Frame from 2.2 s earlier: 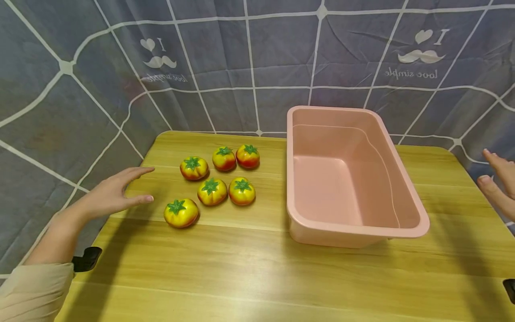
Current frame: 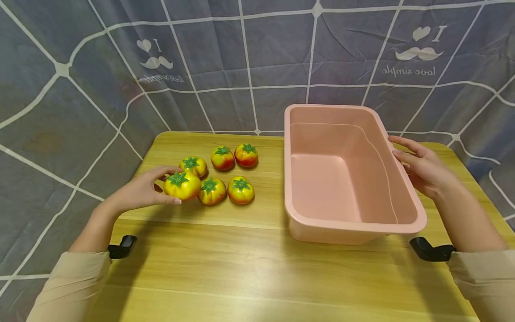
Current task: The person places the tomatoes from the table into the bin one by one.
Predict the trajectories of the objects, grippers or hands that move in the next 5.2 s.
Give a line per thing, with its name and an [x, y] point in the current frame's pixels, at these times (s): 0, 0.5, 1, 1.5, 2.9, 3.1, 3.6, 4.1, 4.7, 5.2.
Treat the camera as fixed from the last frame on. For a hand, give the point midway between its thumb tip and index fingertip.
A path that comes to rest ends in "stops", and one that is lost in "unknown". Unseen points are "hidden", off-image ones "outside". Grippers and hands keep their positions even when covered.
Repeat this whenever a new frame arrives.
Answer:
yellow-red tomato: [183, 185] [203, 166] [226, 144] [254, 127] [303, 163] stops
left hand: [178, 186] [200, 166] [223, 145] [253, 126] [306, 131] [296, 128] [255, 144] [241, 172] [225, 181] [212, 185]

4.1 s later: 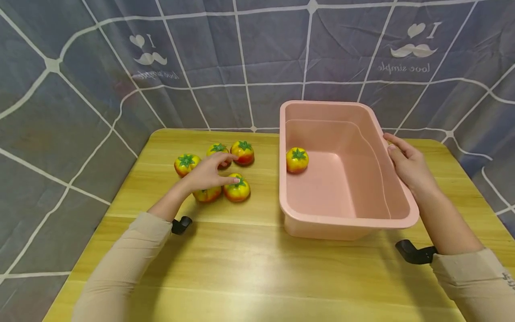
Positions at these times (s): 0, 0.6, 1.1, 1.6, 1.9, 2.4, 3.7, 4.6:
yellow-red tomato: [208, 193] [208, 193] [208, 187] [207, 189] [205, 187] [202, 174] [248, 139] [299, 139]
left hand: [236, 169] [220, 179] [207, 183] [204, 187] [202, 184] [200, 170] [247, 135] [300, 135]

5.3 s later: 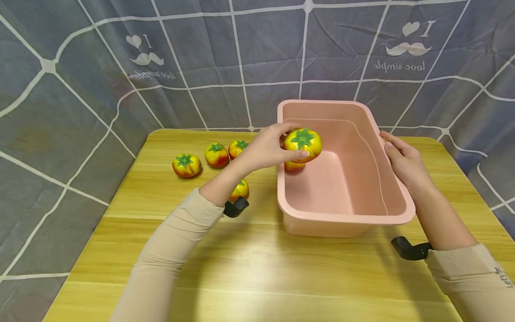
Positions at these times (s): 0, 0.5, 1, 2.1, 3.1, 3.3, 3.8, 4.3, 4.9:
yellow-red tomato: [303, 145] [340, 200] stops
yellow-red tomato: [241, 189] [241, 189] [241, 189] [237, 185] [242, 160] [244, 154] [248, 130] [270, 112] [306, 108]
left hand: [303, 139] [257, 142] [229, 176] [236, 181] [241, 157] [245, 149] [248, 124] [271, 106] [308, 101]

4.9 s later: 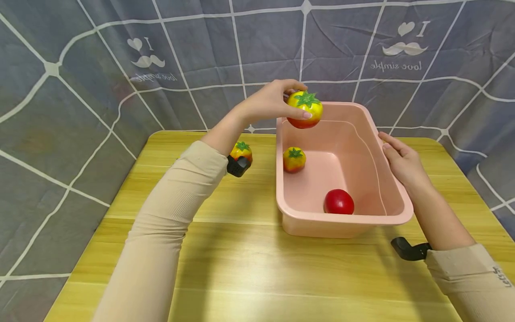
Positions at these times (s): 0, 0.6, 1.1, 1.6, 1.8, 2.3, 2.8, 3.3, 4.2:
yellow-red tomato: [304, 109] [337, 114] [351, 123] [355, 138] [324, 151] stops
left hand: [306, 103] [341, 107] [355, 116] [359, 131] [358, 131] [328, 108] [247, 103] [192, 120] [181, 160]

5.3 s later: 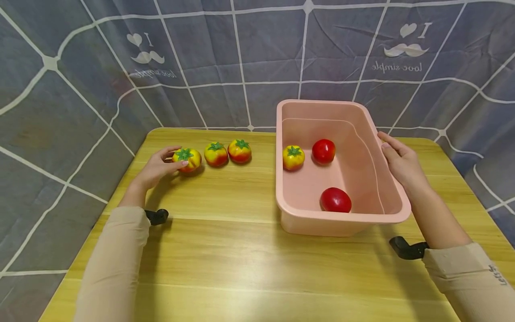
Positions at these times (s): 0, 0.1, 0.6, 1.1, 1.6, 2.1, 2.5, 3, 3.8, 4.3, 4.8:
yellow-red tomato: [187, 159] [187, 158] [194, 151] [210, 136] [243, 123] [283, 125] [291, 130] [298, 131] [296, 195] stops
left hand: [180, 155] [180, 154] [187, 145] [205, 132] [238, 117] [278, 118] [288, 123] [294, 125] [270, 126] [230, 122] [212, 131]

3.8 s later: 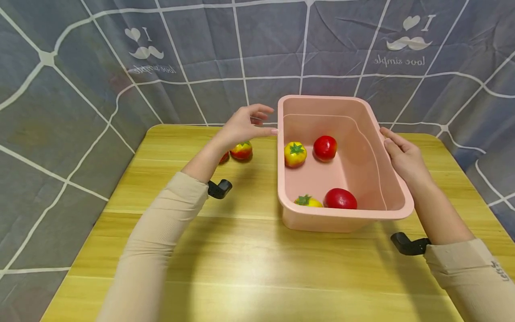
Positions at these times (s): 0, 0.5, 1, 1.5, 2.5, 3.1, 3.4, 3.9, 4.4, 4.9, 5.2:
yellow-red tomato: [224, 157] [224, 157] [224, 157] [217, 152] [217, 140] [231, 125] [242, 117] [271, 114] [287, 115] [300, 121] [300, 123]
left hand: [273, 121] [232, 118] [213, 127] [212, 142] [213, 132] [225, 118] [236, 112] [263, 112] [278, 114] [293, 120] [295, 120]

